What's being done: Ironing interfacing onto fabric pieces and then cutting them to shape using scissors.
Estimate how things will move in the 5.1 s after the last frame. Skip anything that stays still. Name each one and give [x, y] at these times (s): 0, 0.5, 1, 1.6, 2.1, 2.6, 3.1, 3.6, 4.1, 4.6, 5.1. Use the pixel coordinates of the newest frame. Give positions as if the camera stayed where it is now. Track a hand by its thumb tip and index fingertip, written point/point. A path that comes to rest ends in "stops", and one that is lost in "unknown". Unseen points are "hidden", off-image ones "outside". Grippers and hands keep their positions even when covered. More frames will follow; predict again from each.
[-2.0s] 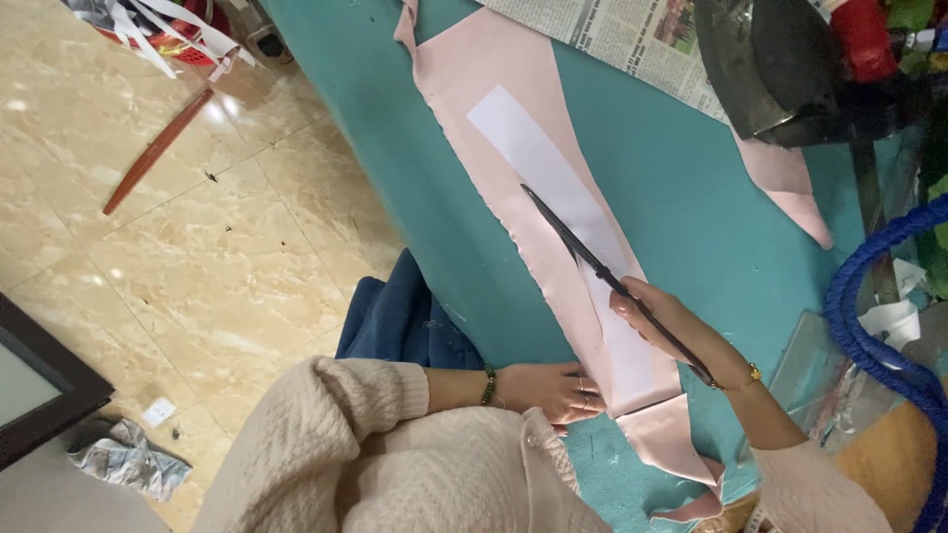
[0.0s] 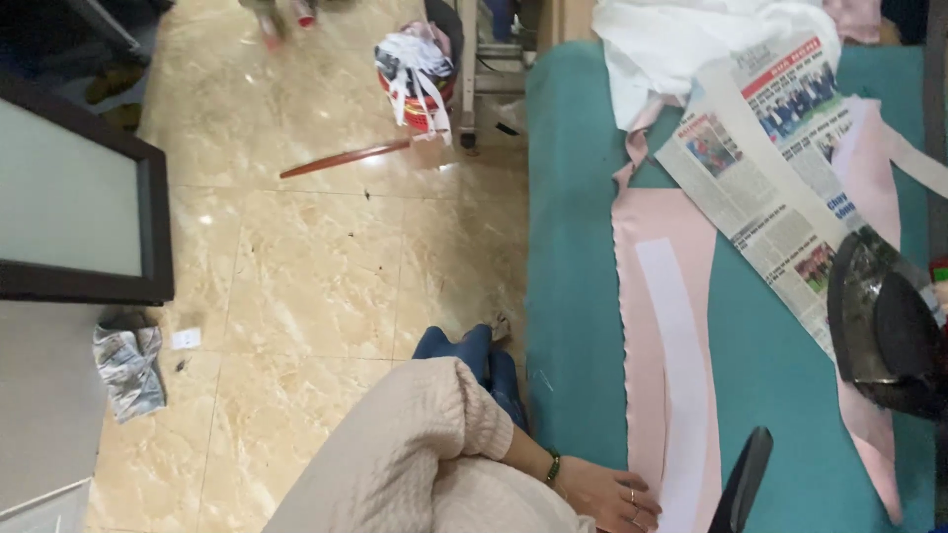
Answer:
left hand: outside outside/[651, 532] outside/[651, 530] outside outside/[675, 528] outside/[672, 523] stops

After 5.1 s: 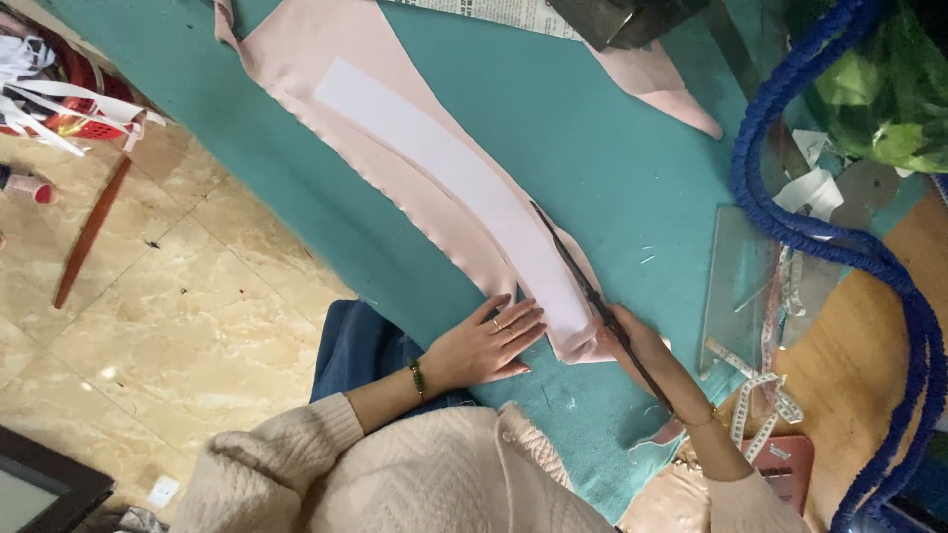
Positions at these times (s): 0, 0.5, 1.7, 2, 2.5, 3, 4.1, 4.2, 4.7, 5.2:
black tailor's scissors: [601, 308] [616, 324] [634, 338] [614, 327] [606, 323] [597, 301] [582, 265] [578, 258] [580, 245] [570, 221]
left hand: [530, 369]/[543, 328] [549, 299]/[558, 292] [562, 334]/[560, 336] [561, 348]/[549, 344] [562, 348]/[551, 348] [564, 350]/[553, 353] [562, 358]/[551, 357] [563, 361]/[552, 359] [556, 359]/[548, 358] [548, 355]/[539, 359]
right hand: [595, 322]/[594, 326] [628, 347]/[608, 352] [654, 363]/[619, 345] [626, 340]/[599, 335] [606, 330]/[599, 349] [583, 320]/[578, 307] [579, 281]/[580, 296] [579, 274]/[581, 284] [585, 261]/[587, 274] [575, 237]/[581, 246]

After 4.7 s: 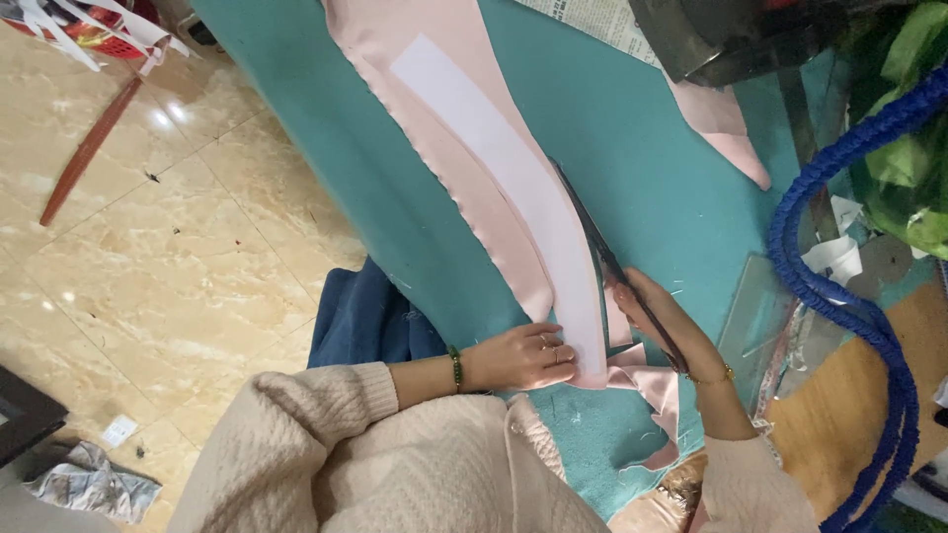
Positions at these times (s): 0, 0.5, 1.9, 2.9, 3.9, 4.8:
black tailor's scissors: [613, 265] [605, 240] [592, 203] [556, 150] [514, 96] [583, 198]
left hand: [576, 373]/[567, 370] [569, 368]/[558, 369] [569, 371]/[558, 370] [570, 364]/[559, 366] [570, 360]/[559, 365] [519, 317]/[514, 307]
right hand: [617, 282]/[613, 294] [608, 256]/[609, 265] [595, 225]/[596, 218] [558, 165]/[585, 179] [521, 120]/[552, 126] [606, 196]/[565, 222]

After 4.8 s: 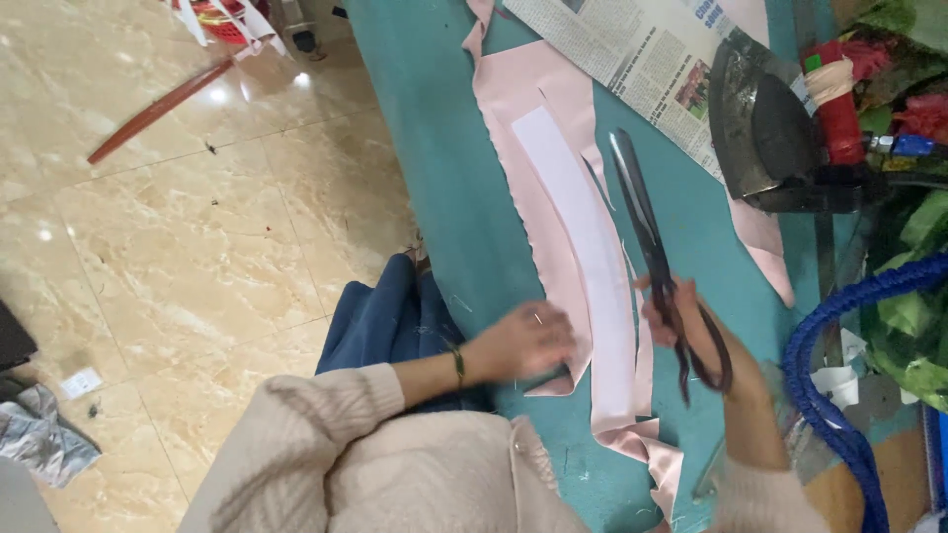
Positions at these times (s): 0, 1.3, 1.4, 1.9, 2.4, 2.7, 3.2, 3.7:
black tailor's scissors: [659, 271] outside outside outside outside [512, 87] [605, 331] [706, 447]
pink fabric offcut with twisted tail: [496, 67] [496, 67] [496, 67] [496, 67] [525, 55] [522, 39] stops
left hand: [568, 361]/[564, 351] [467, 62]/[480, 57] [468, 57]/[477, 56] [472, 50]/[475, 52] [474, 41]/[479, 45] [477, 10]/[487, 10] [536, 166]/[565, 150] [571, 241]/[595, 222]
right hand: [687, 275]/[633, 287] [428, 148]/[418, 143] [430, 133]/[417, 130] [441, 150]/[406, 140] [449, 157]/[411, 145] [484, 251]/[464, 223] [540, 390]/[525, 373] [624, 460]/[656, 475]

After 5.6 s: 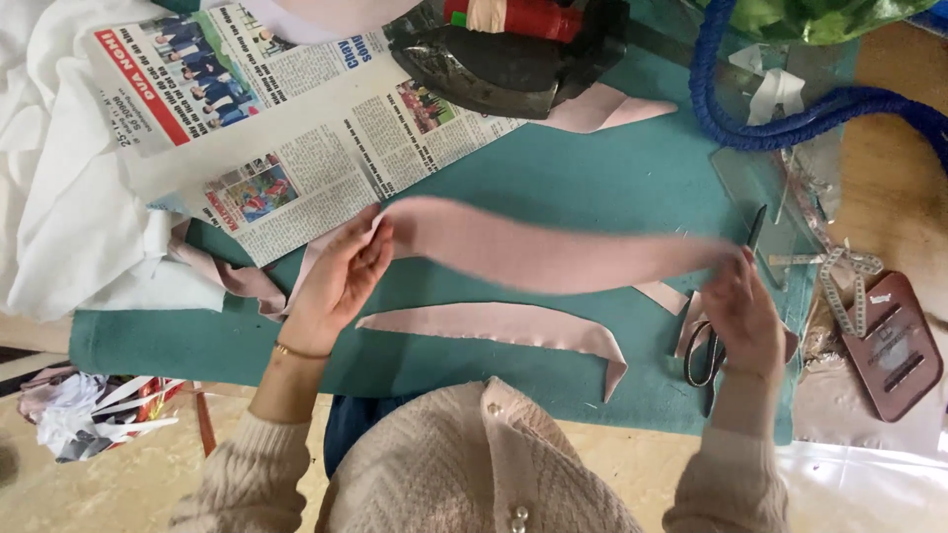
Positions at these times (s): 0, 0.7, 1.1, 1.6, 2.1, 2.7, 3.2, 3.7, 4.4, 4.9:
curved pink fabric strip with white interfacing: [555, 259] [526, 208] stops
crescent-shaped pink fabric offcut: [504, 323] [498, 324] [580, 299] [700, 280] [807, 287] stops
pink fabric offcut with twisted tail: [274, 292] [274, 292] [321, 268] [258, 284] [101, 284] stops
thin pink fabric sliver: [662, 296] [662, 296] [601, 263] [744, 257] hidden hidden hidden hidden hidden hidden
black steam iron with red handle: [504, 56] [504, 56] [504, 56] [504, 56] [504, 56] [502, 56] [506, 47] [506, 45] [562, 234] [597, 294]
newspaper sheet: [289, 118] [289, 118] [289, 118] [289, 118] [289, 118] [289, 118] [289, 118] [289, 118] [329, 100] [231, 58]
left hand: [366, 230]/[378, 210] [435, 280]/[436, 249] [435, 275]/[430, 269] [139, 307]/[153, 318] [202, 241]/[183, 221] [332, 231]/[341, 185] [343, 195]/[356, 169] [359, 196]/[357, 163] [341, 175]/[347, 155] [228, 135]/[241, 130]
right hand: [750, 258]/[740, 257] [561, 349]/[572, 327] [655, 289]/[673, 272] [827, 317]/[825, 301] [687, 279]/[728, 261] [494, 60]/outside [483, 35]/[507, 15] outside/[503, 3] [525, 215]/[571, 216] [584, 272]/[613, 297]

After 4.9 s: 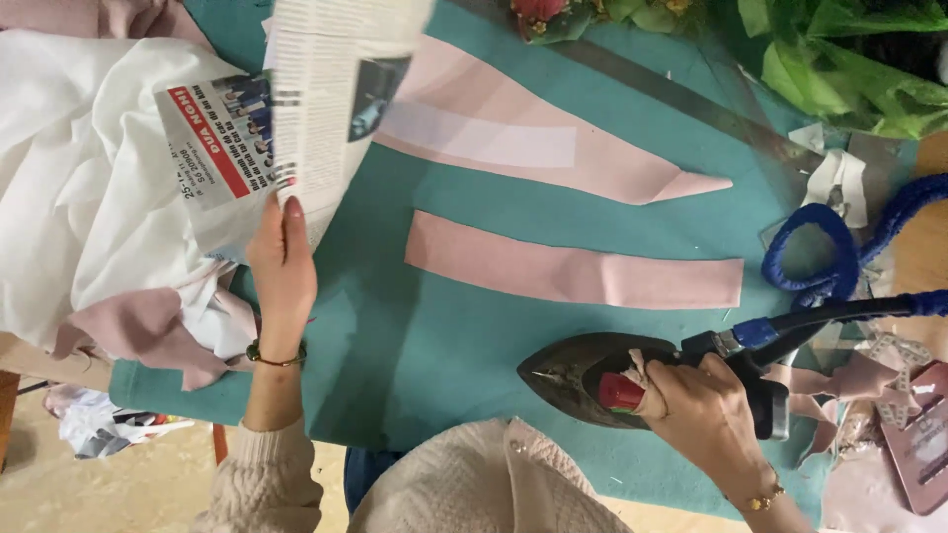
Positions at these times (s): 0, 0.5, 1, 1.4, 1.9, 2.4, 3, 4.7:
pink fabric offcut with twisted tail: [145, 329] [145, 329] [145, 329] [145, 329] [145, 329] [145, 329] [145, 329] [180, 325]
black steam iron with red handle: [644, 385] [632, 385] [592, 279] [478, 113] [467, 103] stops
newspaper sheet: [296, 118] [95, 172] [32, 152] outside outside [7, 148] [234, 107] outside
left hand: [292, 208]/[304, 198] [12, 254]/outside outside outside outside [72, 270]/[64, 236] [329, 254]/[304, 194] [201, 305]/[146, 304]
right hand: [636, 367]/[666, 397] [629, 371]/[656, 395] [598, 253]/[604, 235] [462, 78]/[459, 53] [439, 68]/[442, 45] [557, 237]/[584, 190] [731, 289]/[756, 284] unknown

